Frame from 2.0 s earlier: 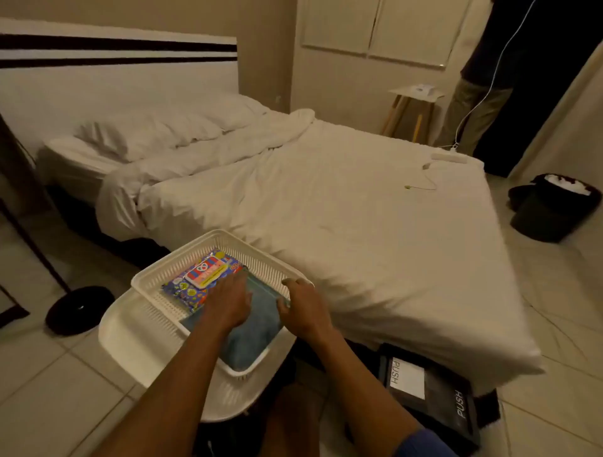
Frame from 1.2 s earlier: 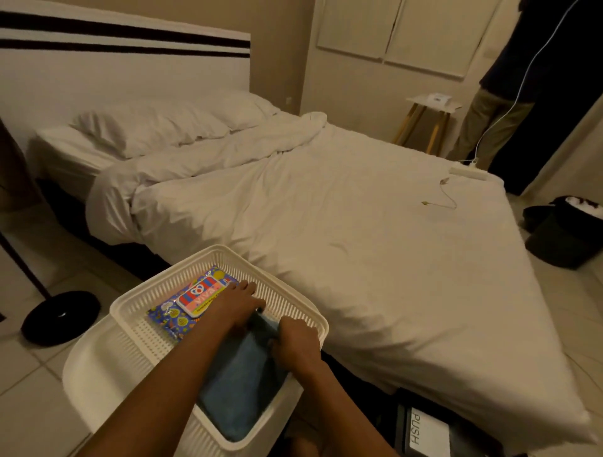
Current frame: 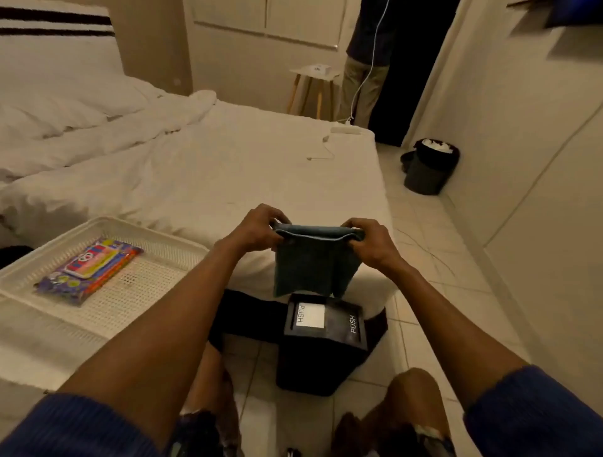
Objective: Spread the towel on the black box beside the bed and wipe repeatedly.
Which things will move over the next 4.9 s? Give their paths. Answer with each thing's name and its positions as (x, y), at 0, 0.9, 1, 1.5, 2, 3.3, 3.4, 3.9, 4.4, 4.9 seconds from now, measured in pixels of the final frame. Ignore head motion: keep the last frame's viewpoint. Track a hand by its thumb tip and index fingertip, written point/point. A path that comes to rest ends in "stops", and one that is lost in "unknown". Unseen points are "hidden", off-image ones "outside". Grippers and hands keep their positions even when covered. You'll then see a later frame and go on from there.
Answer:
blue microfiber towel: (316, 258) (341, 328) (340, 327) (343, 327) (342, 329) (349, 338) (347, 337) (357, 332) (359, 336) (341, 337)
left hand: (286, 245)/(287, 232) (317, 292)/(320, 283) (310, 297)/(312, 289) (307, 311)/(307, 295) (308, 311)/(306, 296) (313, 314)/(314, 297) (315, 313)/(315, 297) (317, 315)/(316, 297) (329, 312)/(326, 298) (309, 309)/(308, 301)
right hand: (347, 242)/(339, 236) (361, 308)/(362, 303) (351, 311)/(357, 299) (321, 314)/(332, 298) (324, 323)/(337, 303) (335, 327)/(351, 314) (330, 325)/(343, 309) (340, 313)/(358, 300) (340, 323)/(358, 308) (324, 324)/(340, 308)

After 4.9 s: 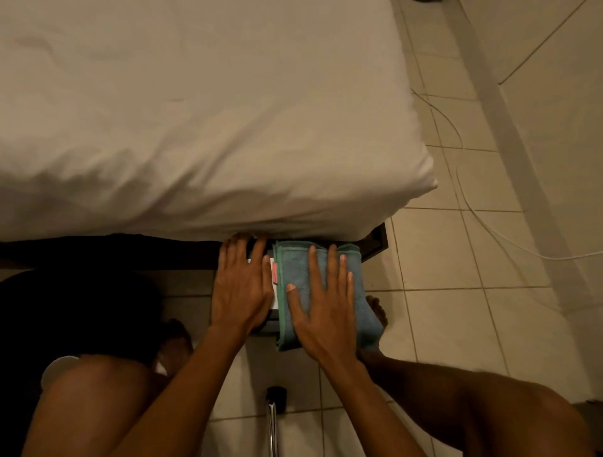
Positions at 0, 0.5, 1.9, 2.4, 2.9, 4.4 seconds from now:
blue microfiber towel: (324, 296) (332, 302) (339, 300) (341, 288) (344, 285) (342, 299)
left hand: (263, 258)/(261, 239) (267, 262)/(262, 235) (283, 278)/(272, 240) stops
right hand: (292, 285)/(318, 248) (320, 296)/(349, 265) (326, 300)/(345, 264) (328, 263)/(351, 236) (308, 270)/(320, 236) (306, 296)/(319, 264)

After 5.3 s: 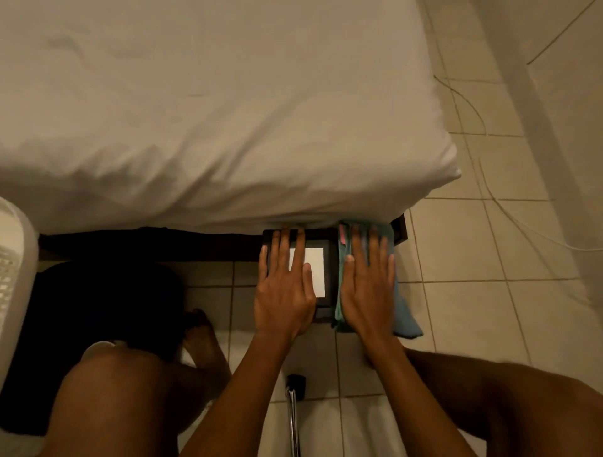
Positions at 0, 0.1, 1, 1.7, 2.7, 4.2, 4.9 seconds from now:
blue microfiber towel: (371, 278) (365, 289) (334, 286) (336, 290) (342, 292) (348, 286) (347, 278)
left hand: (305, 265)/(296, 231) (305, 263)/(297, 230) (269, 276)/(260, 240) (274, 269)/(258, 238) (274, 268)/(257, 237) (281, 268)/(261, 236) (281, 267)/(263, 235)
right hand: (350, 260)/(362, 233) (336, 280)/(345, 251) (303, 275)/(311, 238) (309, 286)/(327, 248) (322, 300)/(329, 262) (340, 289)/(355, 257) (339, 253)/(354, 225)

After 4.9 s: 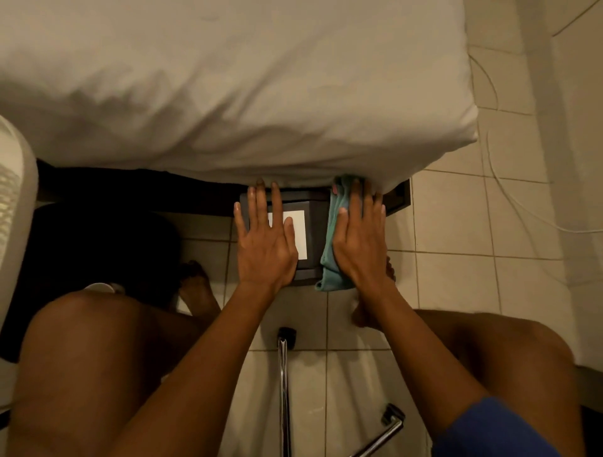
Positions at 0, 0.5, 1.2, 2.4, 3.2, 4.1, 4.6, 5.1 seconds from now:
blue microfiber towel: (351, 236) (346, 236) (347, 251) (347, 245) (345, 244) (345, 241) (344, 243) (345, 250)
right hand: (346, 210)/(362, 183) (339, 221)/(348, 194) (318, 248)/(322, 213) (322, 235)/(329, 202) (332, 222)/(350, 194) (315, 233)/(334, 193) (319, 228)/(344, 192) (325, 239)/(356, 209)

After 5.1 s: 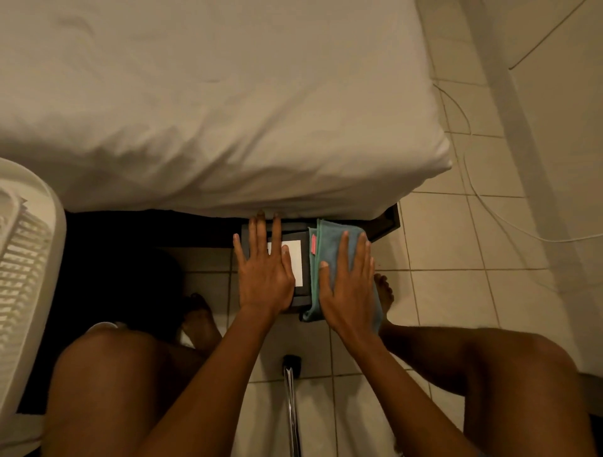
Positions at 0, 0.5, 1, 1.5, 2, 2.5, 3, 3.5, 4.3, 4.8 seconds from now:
right hand: (324, 264)/(350, 235) (322, 268)/(349, 240) (338, 242)/(357, 217) (310, 272)/(320, 236) (315, 262)/(327, 229) (307, 269)/(312, 233) (312, 265)/(319, 229) (317, 261)/(330, 227) (311, 274)/(321, 236) (308, 268)/(322, 232)

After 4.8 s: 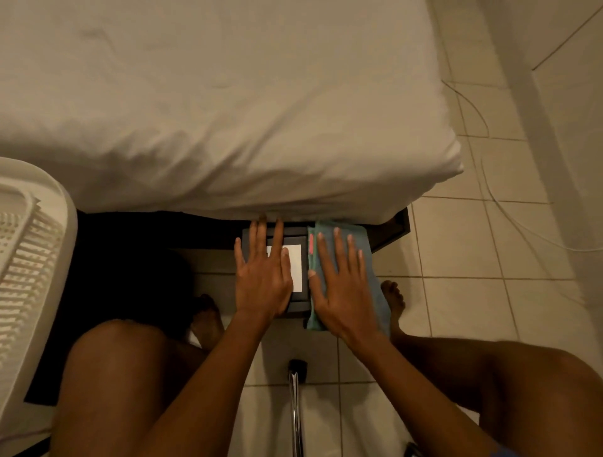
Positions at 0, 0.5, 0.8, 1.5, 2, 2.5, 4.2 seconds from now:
left hand: (282, 251)/(274, 220) (283, 247)/(273, 218) (284, 249)/(276, 219) (285, 254)/(280, 222) (285, 260)/(274, 227) (283, 258)/(273, 225) (297, 255)/(292, 248)
right hand: (313, 272)/(327, 236) (313, 259)/(318, 227) (312, 246)/(321, 215) (311, 257)/(327, 227) (313, 256)/(328, 226) (315, 272)/(328, 241) (356, 261)/(350, 270)

